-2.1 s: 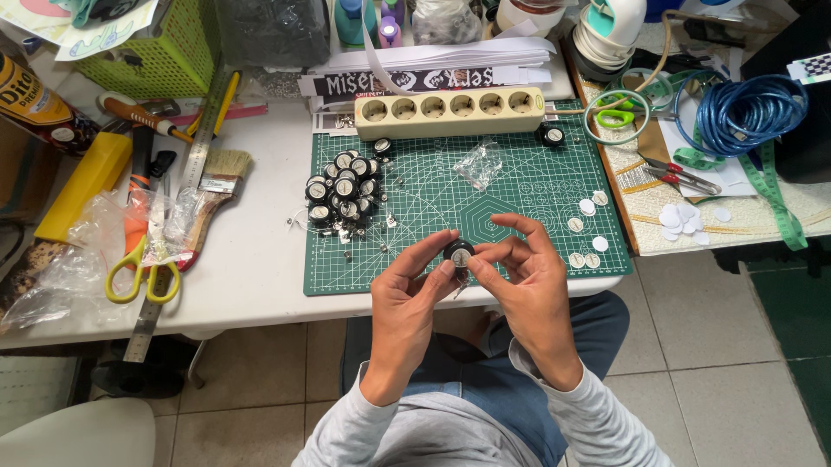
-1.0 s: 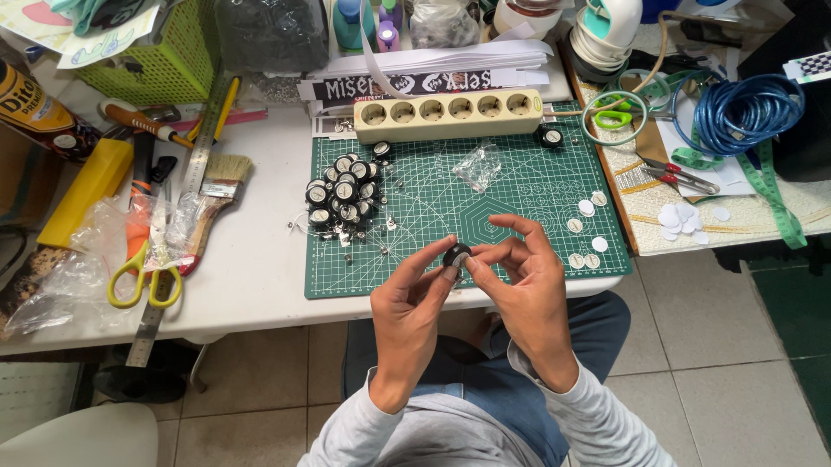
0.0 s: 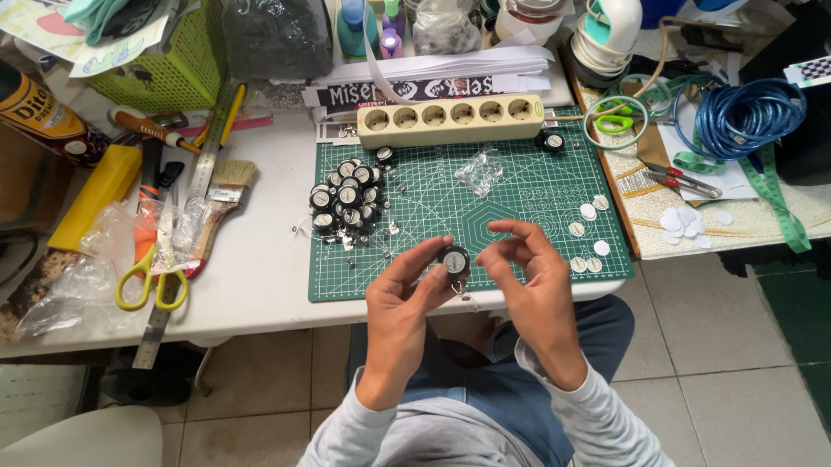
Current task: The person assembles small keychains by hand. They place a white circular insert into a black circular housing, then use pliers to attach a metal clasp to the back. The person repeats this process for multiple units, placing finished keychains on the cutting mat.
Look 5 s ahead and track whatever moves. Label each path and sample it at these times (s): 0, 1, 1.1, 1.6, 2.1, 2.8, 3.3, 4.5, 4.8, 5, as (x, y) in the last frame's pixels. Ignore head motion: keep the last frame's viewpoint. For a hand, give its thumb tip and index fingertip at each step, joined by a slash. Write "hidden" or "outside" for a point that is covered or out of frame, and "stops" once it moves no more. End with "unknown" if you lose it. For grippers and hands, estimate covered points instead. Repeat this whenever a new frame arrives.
black round keychain housing with clasp: (453, 261) (455, 262) (453, 262) (457, 264) (457, 259) (459, 237) stops
white circular printed insert: (454, 262) (455, 264) (453, 265) (457, 266) (456, 260) (459, 238) stops
left hand: (441, 268)/(443, 240) (446, 267)/(449, 243) (448, 267)/(451, 247) (446, 264)/(452, 243) (454, 267)/(451, 239) (456, 245)/(455, 220) (455, 240)/(458, 227) (453, 244)/(457, 224) stops
right hand: (486, 255)/(491, 228) (461, 273)/(454, 248) (463, 268)/(456, 247) (468, 257)/(457, 245) (466, 265)/(460, 244) (465, 243)/(460, 223) (466, 240)/(462, 231) (467, 237)/(461, 229) (466, 243)/(460, 225) (462, 248)/(457, 224)

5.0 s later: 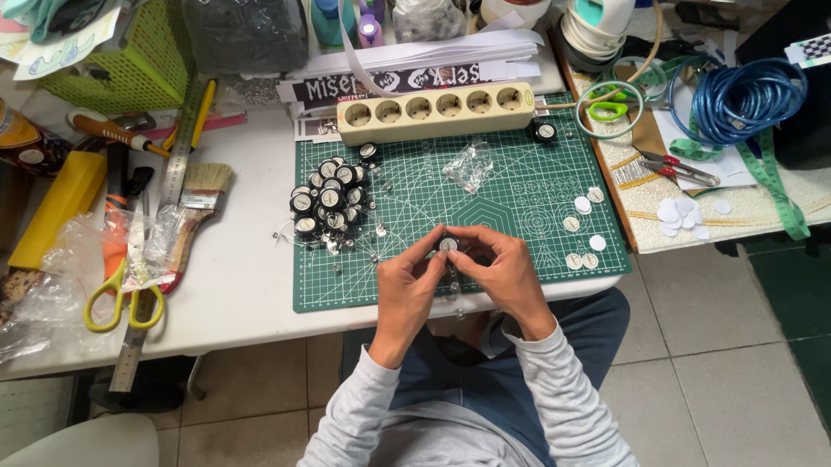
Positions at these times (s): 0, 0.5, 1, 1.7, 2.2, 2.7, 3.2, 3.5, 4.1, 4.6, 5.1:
left hand: (445, 253)/(440, 224) (441, 250)/(441, 225) (445, 245)/(447, 233) (444, 249)/(446, 229) (447, 255)/(442, 226) (444, 253)/(443, 225) (442, 247)/(445, 231) (437, 244)/(442, 232) (431, 242)/(436, 221) (439, 244)/(440, 226) (443, 250)/(437, 223)
right hand: (451, 254)/(445, 228) (457, 250)/(450, 232) (455, 249)/(450, 239) (459, 245)/(452, 233) (461, 244)/(452, 228) (455, 252)/(449, 231) (455, 256)/(448, 235) (464, 244)/(456, 226) (482, 225)/(467, 218) (455, 246)/(452, 229) (457, 249)/(453, 227)

